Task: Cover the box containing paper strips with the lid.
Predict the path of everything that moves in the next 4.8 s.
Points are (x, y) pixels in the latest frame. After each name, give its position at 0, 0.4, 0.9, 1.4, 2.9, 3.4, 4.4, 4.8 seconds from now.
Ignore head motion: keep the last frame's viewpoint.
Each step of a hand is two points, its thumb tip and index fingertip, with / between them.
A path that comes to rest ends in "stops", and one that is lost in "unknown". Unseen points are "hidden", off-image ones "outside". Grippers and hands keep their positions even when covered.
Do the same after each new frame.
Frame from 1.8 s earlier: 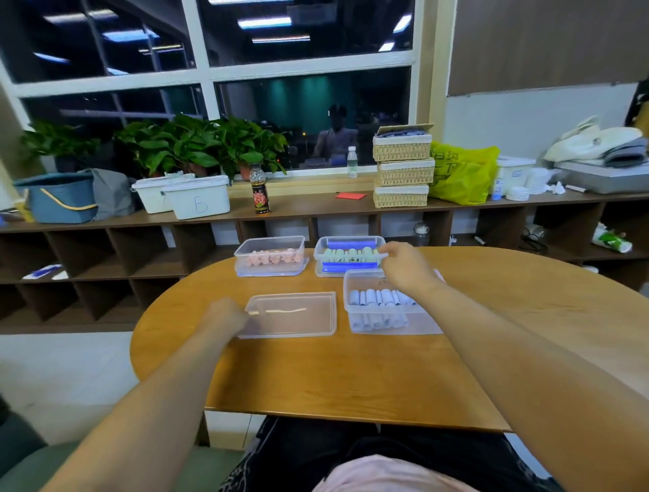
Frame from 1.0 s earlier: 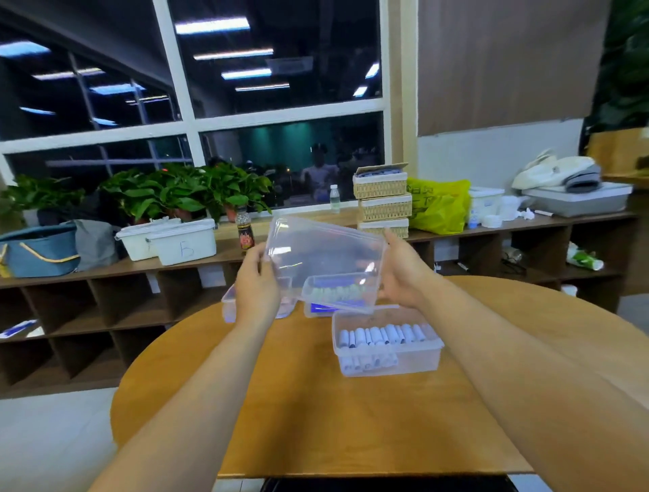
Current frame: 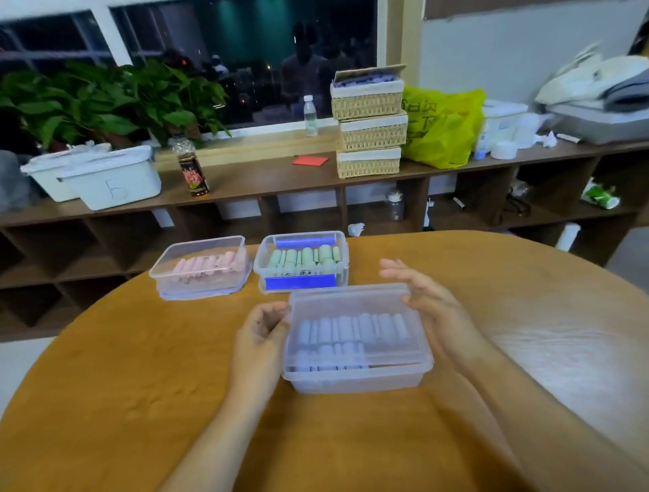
large clear plastic lid: (355, 330) (359, 345) (376, 329) (444, 272) (444, 251) stops
large clear box of blue paper rolls: (357, 350) (358, 353) (375, 337) (439, 283) (441, 265) stops
blue-latched box of green paper rolls: (302, 261) (302, 261) (302, 261) (302, 261) (302, 261) (302, 261) (300, 337) (300, 336)
clear lid with a blue label: hidden hidden hidden hidden (301, 267) (289, 248) (292, 309) (293, 311)
left hand: (292, 318)/(292, 308) (298, 304)/(303, 291) (316, 289)/(325, 281) (311, 245)/(314, 245) (252, 257)/(253, 267) (221, 257)/(242, 256) (253, 295)/(257, 281) (285, 276)/(285, 275)
right hand: (402, 302)/(379, 281) (399, 321)/(393, 284) (409, 289)/(408, 265) (401, 257)/(407, 240) (338, 263)/(337, 261) (356, 242)/(339, 243) (336, 308)/(330, 285) (299, 370)/(301, 321)

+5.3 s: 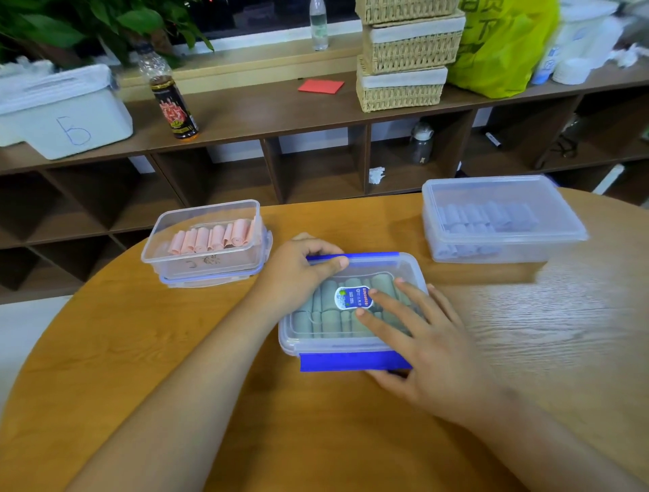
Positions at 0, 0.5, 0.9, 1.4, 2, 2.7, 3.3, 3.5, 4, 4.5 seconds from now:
blue-latched box of green paper rolls: (353, 317) (358, 259) (357, 215) stops
clear lid with a blue label: (353, 298) (358, 246) (358, 201) stops
clear box of pink paper rolls: (205, 242) (205, 242) (205, 242) (205, 236) (208, 326) (201, 332) stops
clear lid with a blue rim: (214, 267) (214, 267) (214, 267) (214, 267) (214, 267) (180, 225) (186, 321) (192, 319) (191, 319) (191, 324)
left hand: (347, 257)/(345, 255) (351, 211)/(348, 210) (242, 198)/(249, 195) (130, 218)/(128, 215) (114, 293)/(136, 302) (108, 247)/(120, 243) (102, 333)/(109, 320) (114, 327)/(124, 318) (114, 314)/(127, 300) (137, 315)/(117, 289)
right hand: (371, 365)/(364, 310) (373, 286)/(366, 260) (369, 235)/(364, 209) (238, 216)/(233, 217) (260, 267)/(258, 276) (249, 232)/(233, 221) (254, 294)/(243, 273) (257, 296)/(243, 273) (257, 298)/(241, 276) (230, 321)/(230, 269)

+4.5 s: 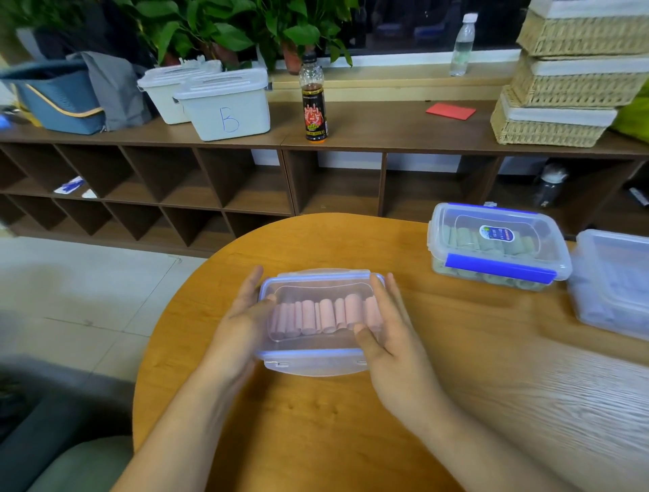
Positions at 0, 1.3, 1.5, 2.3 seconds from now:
clear box of pink paper rolls: (320, 327) (330, 287) (340, 254) (358, 242)
clear lid with a blue rim: (320, 314) (331, 277) (341, 240) (361, 229)
left hand: (277, 292)/(262, 264) (307, 266)/(312, 256) (350, 244)/(346, 231) (380, 239)/(370, 230)
right hand: (360, 323)/(372, 273) (326, 315)/(335, 251) (370, 273)/(373, 241) (560, 273)/(585, 243)

